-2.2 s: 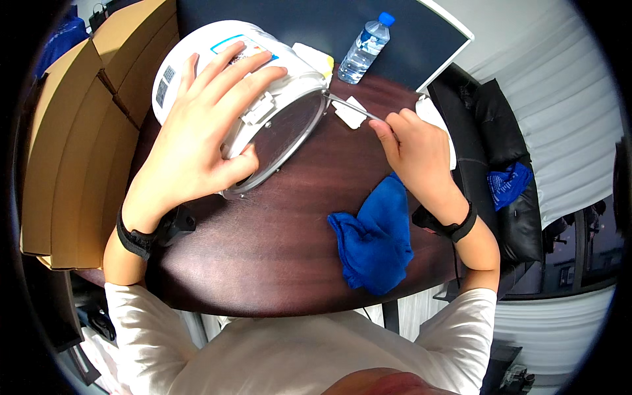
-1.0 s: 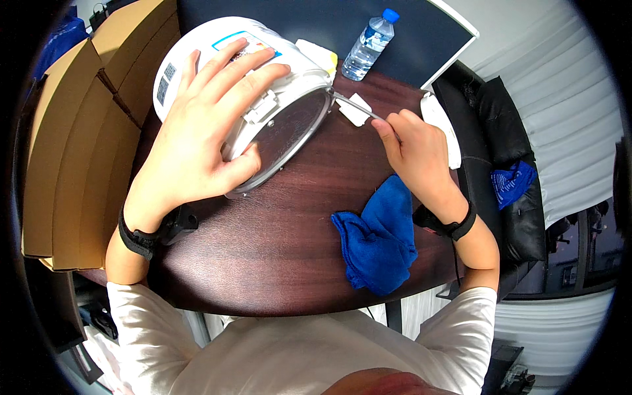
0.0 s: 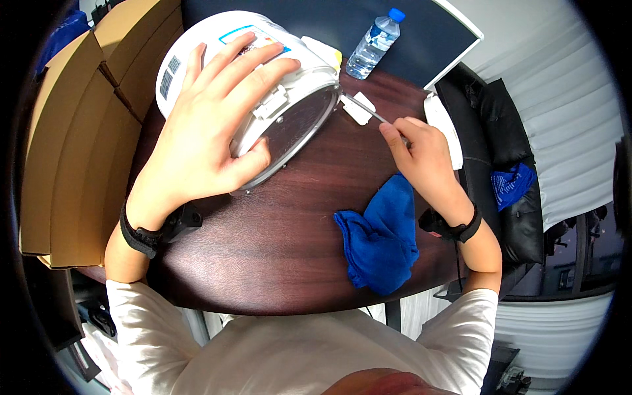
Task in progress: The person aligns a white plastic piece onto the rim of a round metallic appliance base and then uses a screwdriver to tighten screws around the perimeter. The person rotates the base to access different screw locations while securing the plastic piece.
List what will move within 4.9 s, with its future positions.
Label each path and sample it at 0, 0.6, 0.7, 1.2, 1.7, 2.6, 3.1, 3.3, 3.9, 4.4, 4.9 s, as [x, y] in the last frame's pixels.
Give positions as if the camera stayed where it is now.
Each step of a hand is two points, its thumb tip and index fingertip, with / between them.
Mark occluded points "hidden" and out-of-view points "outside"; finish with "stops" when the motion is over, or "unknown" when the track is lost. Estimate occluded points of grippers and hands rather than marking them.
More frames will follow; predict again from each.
white round appliance with metal base: hidden [250, 95] [250, 96] [249, 96] [255, 94] [258, 97] [251, 98] [245, 97] [252, 88] [272, 83] [306, 99]
gray-handled screwdriver: [391, 126] [382, 133] [381, 134] [373, 152] [394, 121] [370, 152] [365, 144] [366, 147] [403, 116] [412, 108] [435, 143]
right hand: [381, 128]/[395, 141] [368, 125]/[380, 156] [367, 126]/[380, 158] [370, 124]/[383, 174] [378, 118]/[394, 125] [364, 126]/[372, 174] [341, 145]/[368, 153] [343, 151]/[371, 157] [386, 117]/[414, 127] [393, 106]/[417, 116] [422, 142]/[441, 153]

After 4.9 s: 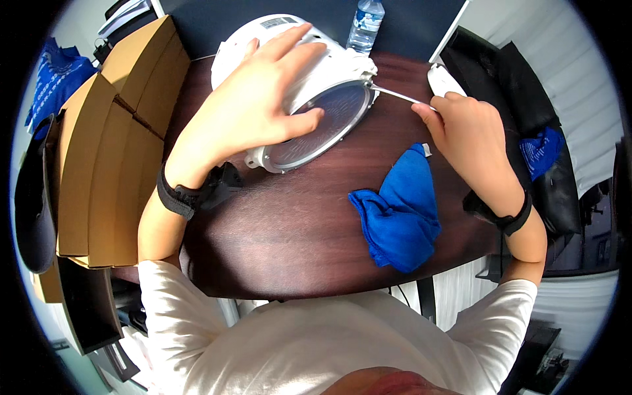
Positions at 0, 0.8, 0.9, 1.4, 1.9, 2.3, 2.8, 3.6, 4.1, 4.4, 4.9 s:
gray-handled screwdriver: [432, 108] [415, 132] [415, 135] [430, 111] [426, 113] [426, 112] [426, 110] [423, 117] stops
right hand: [417, 109]/[440, 117] [406, 117]/[419, 158] [408, 116]/[420, 158] [418, 111]/[438, 124] [414, 112]/[434, 126] [414, 112]/[433, 126] [412, 110]/[434, 126] [411, 116]/[425, 139] [416, 111]/[431, 124] stops

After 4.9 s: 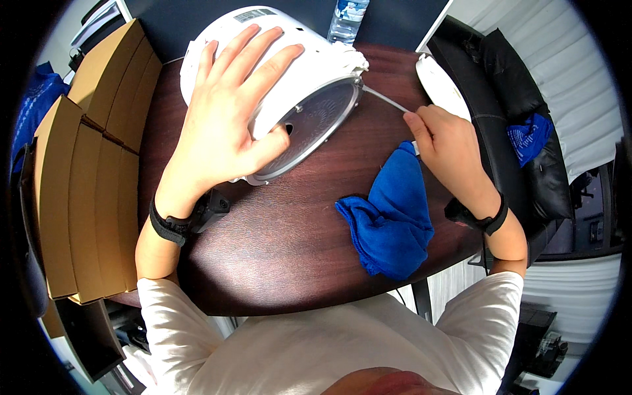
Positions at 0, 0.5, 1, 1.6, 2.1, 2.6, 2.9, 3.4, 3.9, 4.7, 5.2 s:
gray-handled screwdriver: [417, 118] [416, 117] [413, 111] [391, 155] [430, 117] [433, 102] [438, 89] [415, 103] [410, 135] [425, 95] [413, 117]
right hand: [405, 115]/[422, 128] [406, 115]/[421, 128] [401, 111]/[417, 127] [385, 118]/[395, 167] [415, 119]/[439, 129] [419, 105]/[444, 105] [427, 94]/[450, 94] [403, 102]/[417, 120] [397, 110]/[405, 147] [411, 100]/[437, 101] [394, 104]/[405, 134]

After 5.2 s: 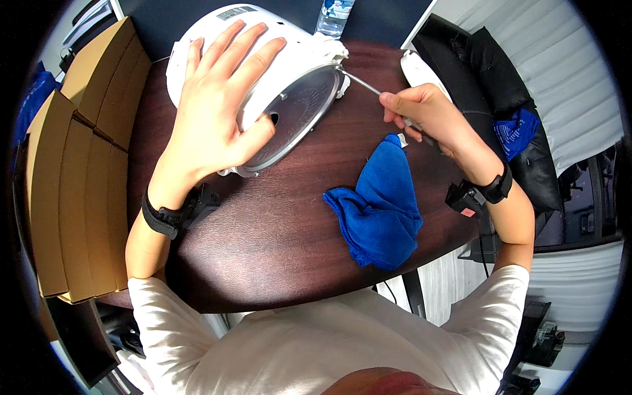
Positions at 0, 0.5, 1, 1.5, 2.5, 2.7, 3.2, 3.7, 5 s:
gray-handled screwdriver: [397, 107] [401, 93] [394, 97] [392, 106] [386, 122] [389, 121] [403, 92] [399, 93] [393, 94]
right hand: [378, 94]/[390, 123] [386, 93]/[401, 98] [378, 94]/[394, 110] [374, 94]/[388, 125] [372, 95]/[385, 134] [378, 96]/[389, 135] [387, 95]/[409, 103] [382, 95]/[404, 103] [377, 94]/[398, 112]

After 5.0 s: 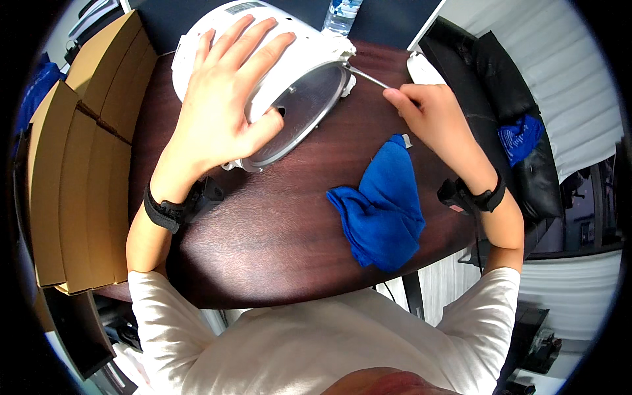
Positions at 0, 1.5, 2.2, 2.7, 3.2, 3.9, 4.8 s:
white round appliance with metal base: [262, 80] [251, 80] stops
gray-handled screwdriver: [399, 95] [383, 109] [376, 124] [373, 154] [388, 113] stops
left hand: [259, 109]/[288, 34] [268, 108]/[297, 29] [275, 106]/[297, 31] [275, 106]/[293, 31] unknown
right hand: [383, 94]/[404, 113] [365, 112]/[400, 124] [353, 122]/[390, 152] [349, 134]/[387, 179] [367, 115]/[403, 126] [367, 119]/[402, 130] [375, 121]/[397, 128]

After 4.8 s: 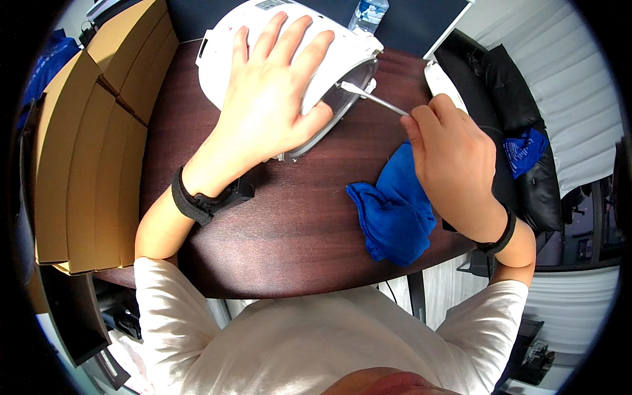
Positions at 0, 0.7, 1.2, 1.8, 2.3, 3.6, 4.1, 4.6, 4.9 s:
gray-handled screwdriver: [413, 118] [399, 160] [392, 154] [399, 151] [398, 158] [411, 146] stops
right hand: [404, 121]/[422, 129] [398, 149]/[389, 175] [388, 142]/[380, 168] [392, 139]/[389, 169] [397, 132]/[387, 161] [416, 180]/[428, 162] [443, 157]/[426, 192] [428, 179]/[427, 157] [435, 177]/[427, 164]

